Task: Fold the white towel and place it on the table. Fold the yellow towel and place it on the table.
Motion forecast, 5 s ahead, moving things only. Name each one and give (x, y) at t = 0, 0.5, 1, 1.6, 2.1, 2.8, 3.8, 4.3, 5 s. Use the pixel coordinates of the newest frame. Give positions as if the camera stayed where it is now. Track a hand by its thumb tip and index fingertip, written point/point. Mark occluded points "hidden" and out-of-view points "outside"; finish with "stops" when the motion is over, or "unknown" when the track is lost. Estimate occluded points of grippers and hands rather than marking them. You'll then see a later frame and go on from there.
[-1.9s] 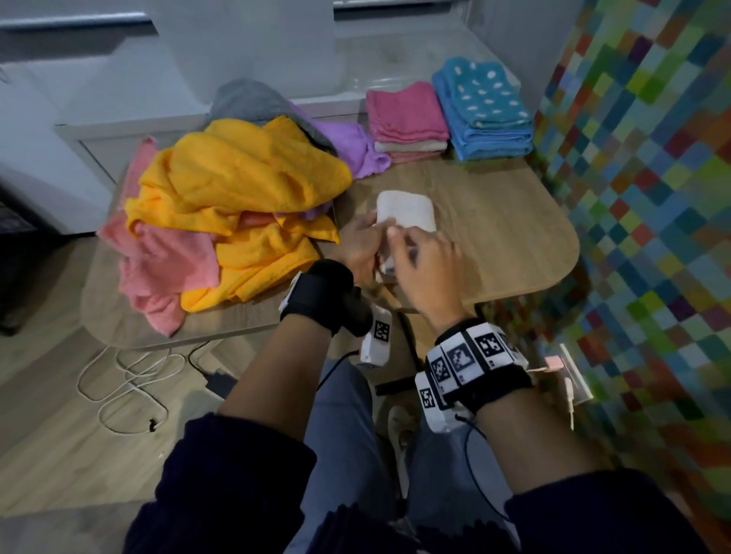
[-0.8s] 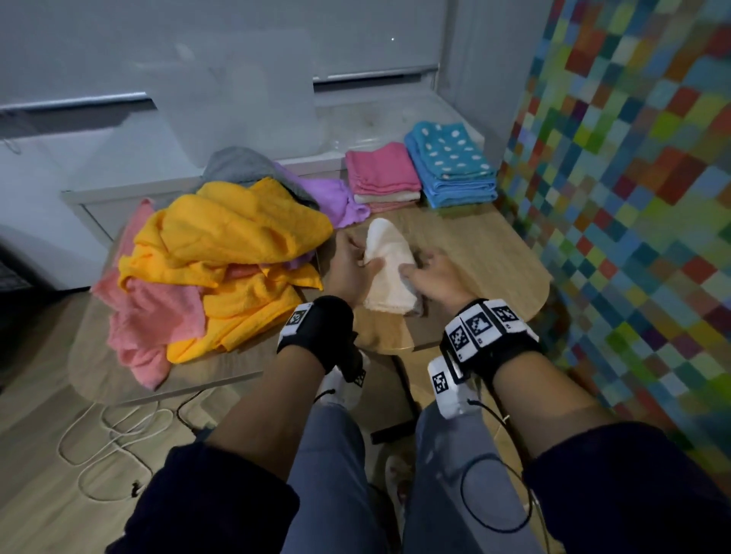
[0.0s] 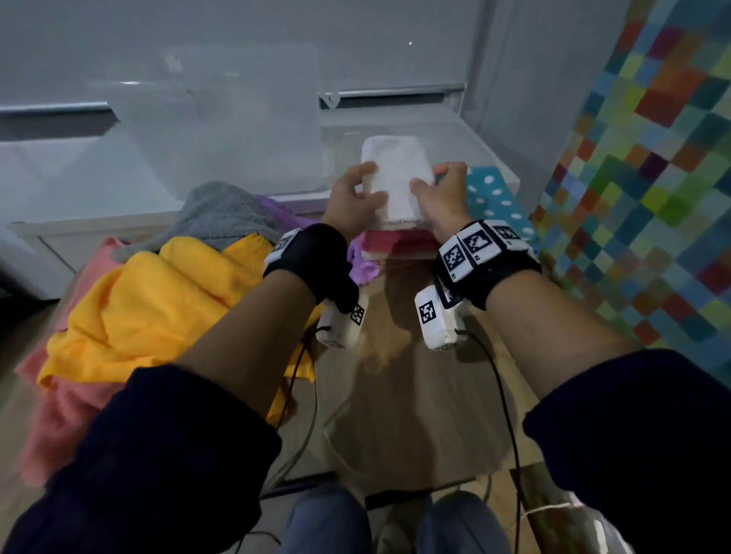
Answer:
white towel: (396, 178) (386, 206) (391, 204) (400, 228) stops
yellow towel: (160, 303) (160, 303) (160, 303) (178, 311) (170, 321) (350, 549) (414, 461) (395, 401) (487, 359)
left hand: (381, 196)/(374, 170) (365, 234)/(384, 226) (295, 221)/(305, 208) (101, 298)/(87, 301) (61, 286)/(65, 284) (506, 295)/(397, 226) (312, 277)/(343, 251) (223, 253)/(237, 243) (340, 281)/(325, 301)
right hand: (417, 181)/(437, 170) (383, 220)/(375, 204) (360, 224)/(366, 200) (250, 305)/(249, 307) (265, 316)/(261, 309) (391, 334)/(391, 328) (520, 358)/(540, 328) (556, 284)/(542, 293) (715, 293)/outside

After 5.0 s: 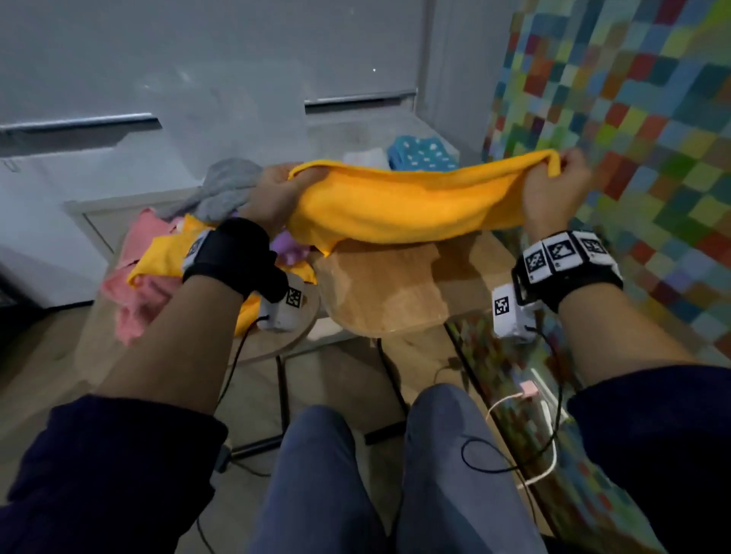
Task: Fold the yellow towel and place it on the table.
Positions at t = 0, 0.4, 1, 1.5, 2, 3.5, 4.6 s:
yellow towel: (417, 203) (412, 288) (406, 290) (399, 287) (400, 282) (411, 279) (392, 276)
left hand: (333, 166)/(325, 181) (367, 257)/(353, 270) (343, 263)/(340, 274) (312, 265)/(307, 266) (304, 249)/(306, 252) (309, 246)/(297, 236) (310, 234)/(308, 237)
right hand: (542, 167)/(548, 171) (486, 235)/(487, 235) (483, 255)/(491, 253) (479, 229)/(508, 224) (482, 218)/(484, 212) (449, 258)/(448, 245) (414, 228)/(416, 227)

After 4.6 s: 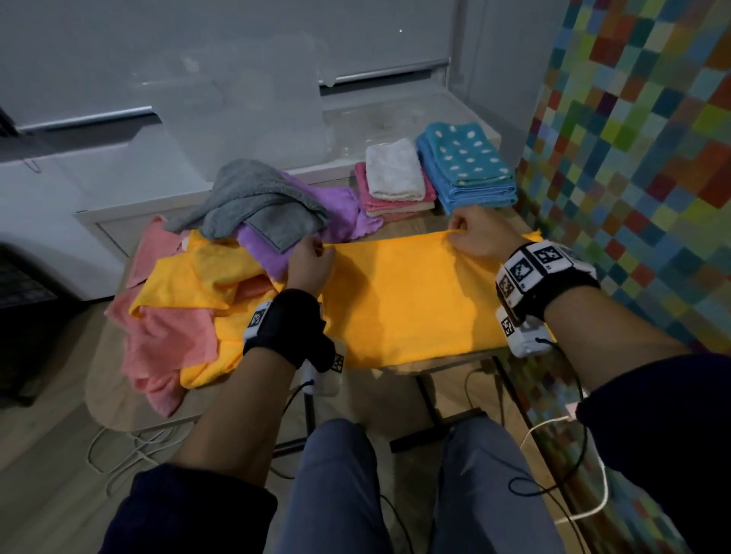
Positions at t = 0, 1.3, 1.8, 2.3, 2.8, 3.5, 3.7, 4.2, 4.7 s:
yellow towel: (420, 295) (444, 304) (434, 306) (435, 307) (401, 309) (394, 301) (394, 299) (393, 302) (416, 299)
left hand: (327, 249)/(325, 251) (382, 317)/(357, 288) (348, 320)/(331, 291) (350, 323)/(330, 295) (364, 307)/(363, 282) (405, 302)/(397, 287) (411, 312)/(409, 284) (413, 332)/(403, 295) (440, 318)/(427, 287)
right hand: (447, 238)/(450, 238) (476, 299)/(480, 275) (523, 301)/(508, 286) (535, 307)/(579, 330) (468, 312)/(475, 309) (407, 343)/(418, 339) (440, 304)/(428, 292) (443, 276)/(452, 254) (483, 296)/(494, 295)

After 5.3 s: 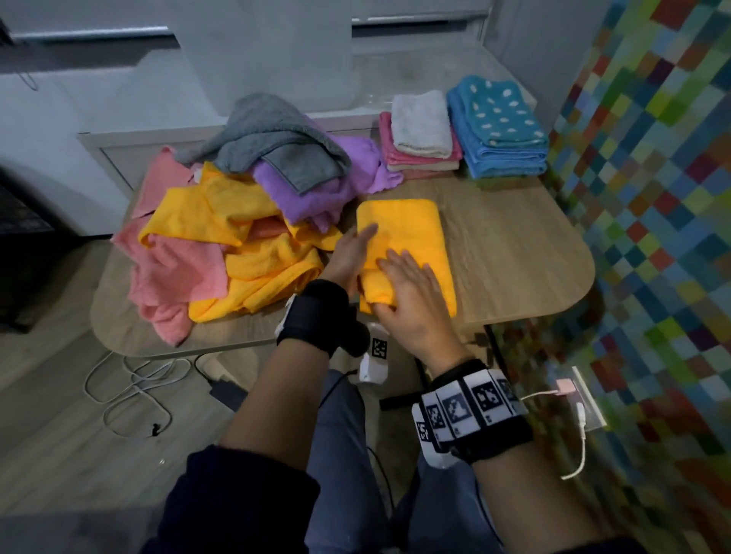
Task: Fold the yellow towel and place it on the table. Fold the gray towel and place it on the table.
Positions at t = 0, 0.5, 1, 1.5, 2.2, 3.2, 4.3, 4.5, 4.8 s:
yellow towel: (405, 249) (404, 244) (423, 267) (506, 78) (522, 72) (530, 88) stops
gray towel: (272, 139) (272, 139) (272, 139) (272, 139) (272, 139) (272, 139) (421, 111) (436, 131) (405, 182)
left hand: (376, 221)/(383, 227) (383, 243)/(360, 228) (398, 234)/(379, 227) (454, 79)/(471, 64) (495, 103)/(475, 78) (340, 144)/(350, 130) (374, 78)/(379, 21) (330, 55)/(353, 9) (284, 123)/(273, 114)
right hand: (376, 297)/(378, 253) (401, 276)/(403, 252) (430, 246)/(443, 246) (508, 71)/(510, 89) (534, 86)/(547, 65) (449, 89)/(447, 81) (507, 60)/(483, 75) (558, 47)/(546, 83) (554, 165)/(566, 178)

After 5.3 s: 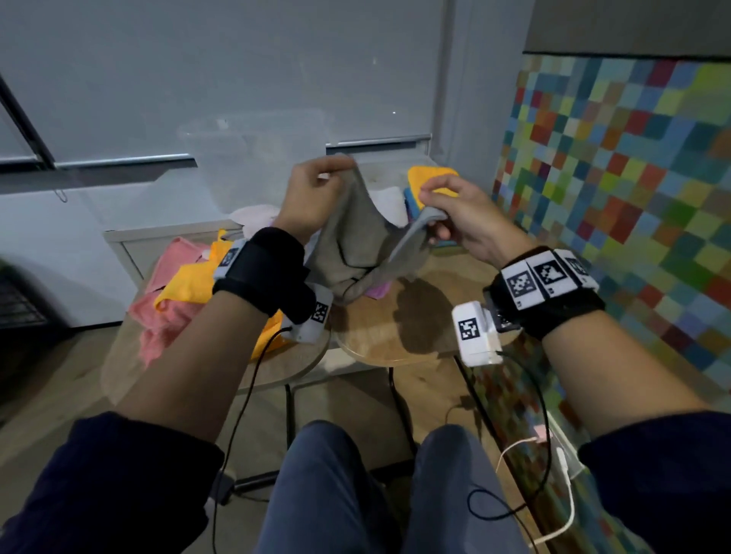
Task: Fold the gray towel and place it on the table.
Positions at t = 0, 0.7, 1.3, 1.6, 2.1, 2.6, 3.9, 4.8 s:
gray towel: (363, 240) (373, 242) (394, 192) (422, 199) (405, 233) (401, 327) (425, 312) (427, 309)
purple towel: (378, 289) (378, 289) (378, 289) (378, 289) (378, 289) (378, 289) (305, 223) (310, 235)
left hand: (335, 176)/(350, 165) (375, 189)/(380, 192) (383, 252)/(364, 242) (314, 253)/(302, 258) (306, 178)/(306, 177) (343, 295)/(329, 274) (321, 265)/(301, 247) (387, 328)/(378, 306)
right hand: (419, 192)/(426, 191) (384, 189)/(379, 179) (408, 117)/(412, 113) (504, 110)/(505, 106) (565, 151)/(556, 155) (462, 273)/(465, 269) (383, 312)/(401, 280) (425, 326)/(430, 304)

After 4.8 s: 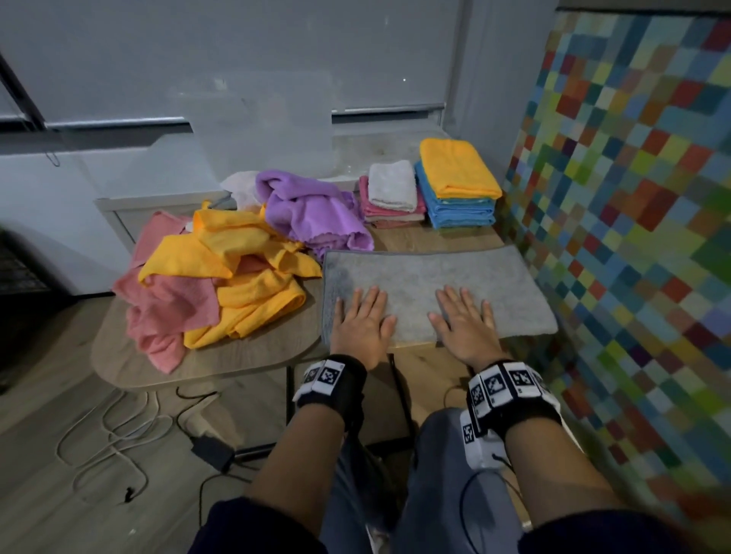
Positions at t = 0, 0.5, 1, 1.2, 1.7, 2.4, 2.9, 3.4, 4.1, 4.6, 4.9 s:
gray towel: (434, 294) (424, 292) (413, 294) (393, 294) (387, 286) (392, 287) (413, 290) (385, 272) (370, 282) (379, 290) (382, 289)
left hand: (391, 313)/(383, 288) (384, 312)/(375, 286) (377, 314)/(366, 286) (383, 308)/(387, 285) (383, 291)/(387, 288) (413, 316)/(406, 290) (418, 312)/(407, 287) (355, 256)/(370, 267) (338, 286)/(338, 267) (361, 284)/(343, 280) (361, 276)/(358, 254)
right hand: (431, 311)/(438, 289) (512, 313)/(520, 306) (504, 296)/(507, 297) (434, 302)/(436, 301) (399, 322)/(401, 316) (433, 303)/(435, 285) (469, 296)/(477, 312) (368, 305)/(368, 289) (372, 301)/(373, 278) (401, 286)/(403, 276) (391, 282)/(400, 282)

